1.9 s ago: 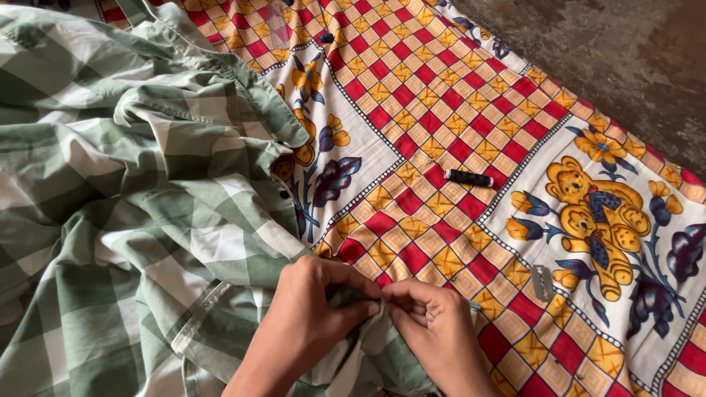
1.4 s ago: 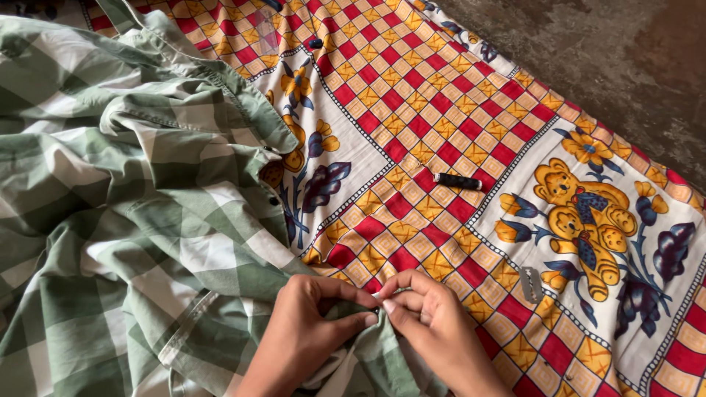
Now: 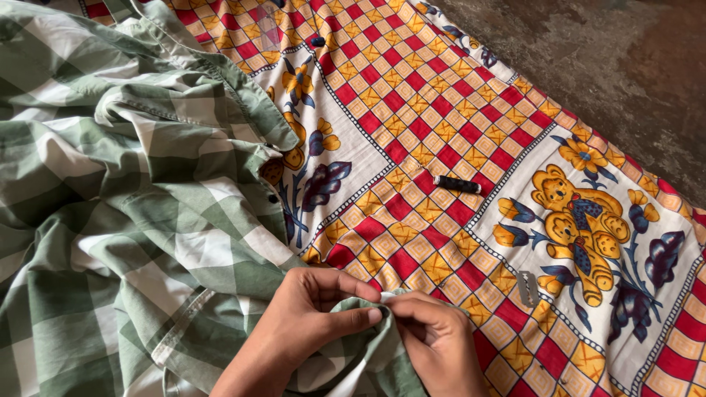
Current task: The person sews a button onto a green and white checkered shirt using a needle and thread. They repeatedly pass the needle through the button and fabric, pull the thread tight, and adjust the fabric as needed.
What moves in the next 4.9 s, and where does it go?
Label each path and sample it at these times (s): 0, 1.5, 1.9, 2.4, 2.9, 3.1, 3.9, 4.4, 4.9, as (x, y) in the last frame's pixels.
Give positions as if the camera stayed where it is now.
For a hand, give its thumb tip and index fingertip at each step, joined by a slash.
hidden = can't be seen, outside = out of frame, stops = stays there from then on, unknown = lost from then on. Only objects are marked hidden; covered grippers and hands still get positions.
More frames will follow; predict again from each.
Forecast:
left hand: (377, 317)/(378, 302) (380, 320)/(371, 294) (377, 314)/(373, 283) (367, 319)/(367, 296) (358, 325)/(356, 300) (362, 324)/(360, 297) (361, 325)/(357, 299) (369, 329)/(363, 300) (368, 326)/(365, 295)

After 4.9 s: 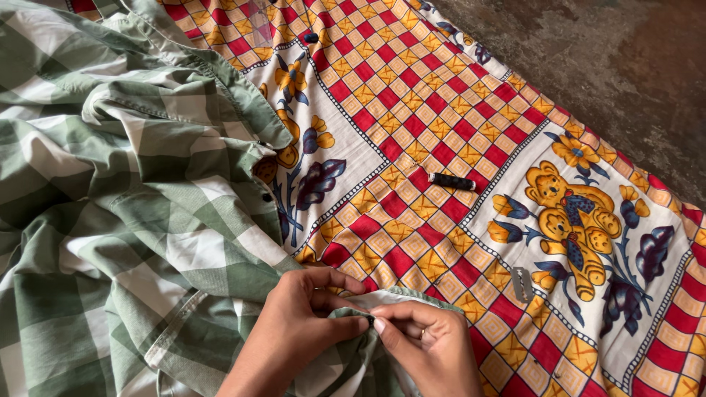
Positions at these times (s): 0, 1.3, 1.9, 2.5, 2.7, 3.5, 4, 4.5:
green and white checkered shirt: (146, 207) (124, 211) (125, 207) (128, 206) (127, 206) (119, 209) (119, 209) (105, 215)
sewing needle with thread: (363, 311) (482, 184) (369, 269) (367, 267) (367, 268) (354, 264) (340, 251) hidden
small black button: hidden hidden (356, 271) (360, 272) (359, 271) hidden hidden (368, 261)
left hand: (364, 324)/(361, 293) (342, 274)/(328, 268) (339, 269)/(338, 237) (340, 269)/(342, 236) (339, 269)/(341, 236) (345, 262)/(326, 226) (329, 258)/(322, 217) (360, 269)/(358, 226)
right hand: (383, 325)/(375, 316) (496, 163)/(497, 162) (397, 265)/(393, 257) (387, 265)/(381, 250) (391, 268)/(383, 255) (375, 270)/(369, 261) (360, 275)/(341, 254) (373, 266)/(379, 246)

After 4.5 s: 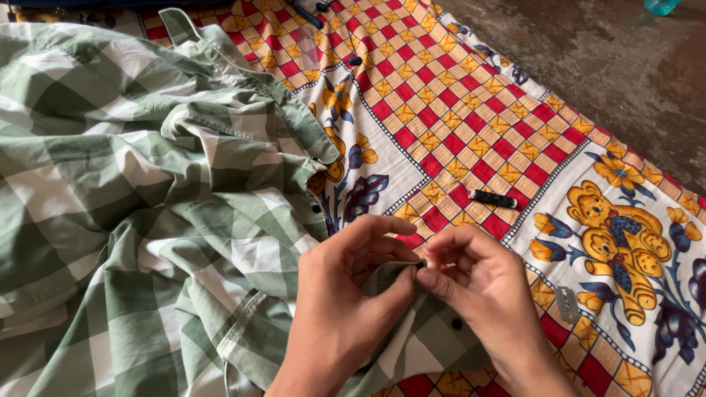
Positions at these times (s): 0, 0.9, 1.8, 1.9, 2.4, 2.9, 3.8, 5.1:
green and white checkered shirt: (193, 216) (210, 207) (202, 210) (202, 210) (199, 212) stops
sewing needle with thread: hidden hidden (477, 190) (475, 193) hidden hidden (428, 296) (502, 219)
small black button: (421, 266) hidden (438, 301) (440, 303) (444, 310) (442, 316) (451, 337) (429, 327)
left hand: (414, 274)/(411, 233) (409, 280)/(404, 212) (414, 290)/(417, 216) (418, 294)/(419, 220) (421, 307)/(422, 226) (421, 315)/(418, 230) (429, 336)/(442, 244) (412, 337)/(442, 246)
right hand: (421, 273)/(424, 254) (431, 245)/(418, 243) (489, 190)/(477, 186) (482, 193)/(469, 190) (423, 226)/(416, 204) (448, 295)/(434, 300) (430, 293)/(430, 291) (509, 215)/(503, 214)

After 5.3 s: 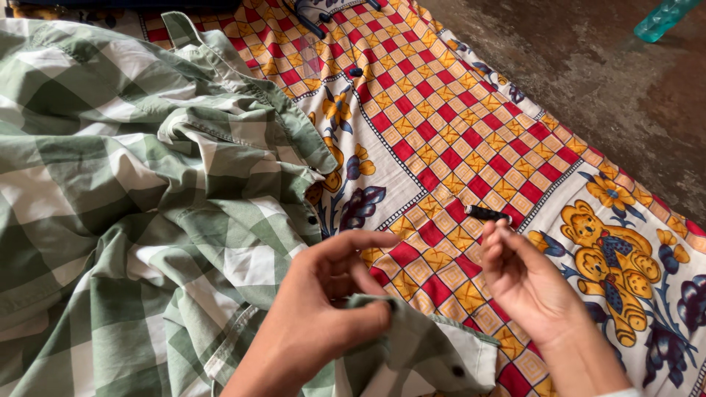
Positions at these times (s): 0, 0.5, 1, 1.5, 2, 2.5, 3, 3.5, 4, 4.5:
green and white checkered shirt: (190, 225) (188, 224) (190, 225) (189, 224) (188, 225) (196, 224) (197, 223) (201, 223) stops
sewing needle with thread: (499, 227) (532, 227) (403, 292) (407, 303) (395, 314) (383, 324) (385, 327) (387, 329) stops
small black button: (392, 305) (380, 295) (398, 302) (398, 310) (408, 323) (388, 336) (387, 335) (392, 335) stops
left hand: (388, 313)/(398, 248) (375, 299)/(370, 241) (389, 309)/(388, 248) (389, 314)/(390, 247) (395, 321)/(393, 269) (380, 334)/(375, 286) (382, 331)/(369, 283) (388, 331)/(381, 286) (390, 337)/(387, 291) (388, 339)/(386, 303)
right hand: (503, 230)/(496, 226) (537, 196)/(527, 171) (419, 301)/(408, 297) (419, 314)/(411, 306) (428, 330)/(420, 322) (402, 336)/(394, 331) (407, 337)/(398, 332) (404, 347)/(397, 335) (406, 341)/(402, 339) (404, 344)/(403, 342)

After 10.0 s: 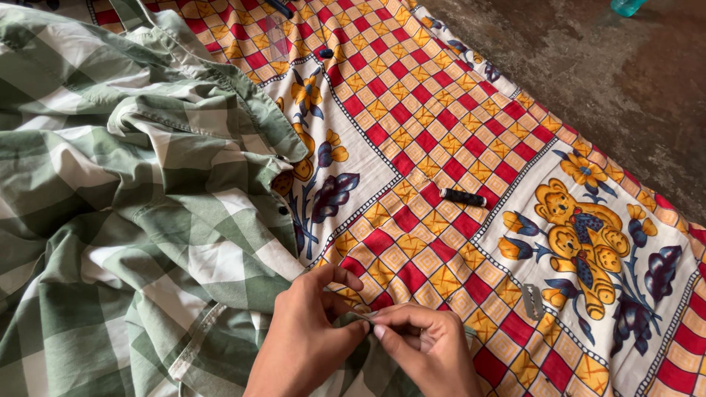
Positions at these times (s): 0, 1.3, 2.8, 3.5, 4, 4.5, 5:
sewing needle with thread: (366, 319) (365, 278) (371, 276) (423, 231) (387, 284) (375, 278) (373, 277)
left hand: (364, 324)/(353, 281) (355, 279)/(340, 249) (338, 273)/(336, 259) (350, 281)/(351, 268) (358, 283)/(357, 248) (358, 291)/(355, 247) (363, 284)/(353, 243)
right hand: (381, 330)/(373, 323) (372, 282)/(373, 270) (387, 280)/(378, 266) (455, 236)/(437, 223) (408, 278)/(397, 276) (401, 276)/(390, 259) (394, 285)/(384, 274)

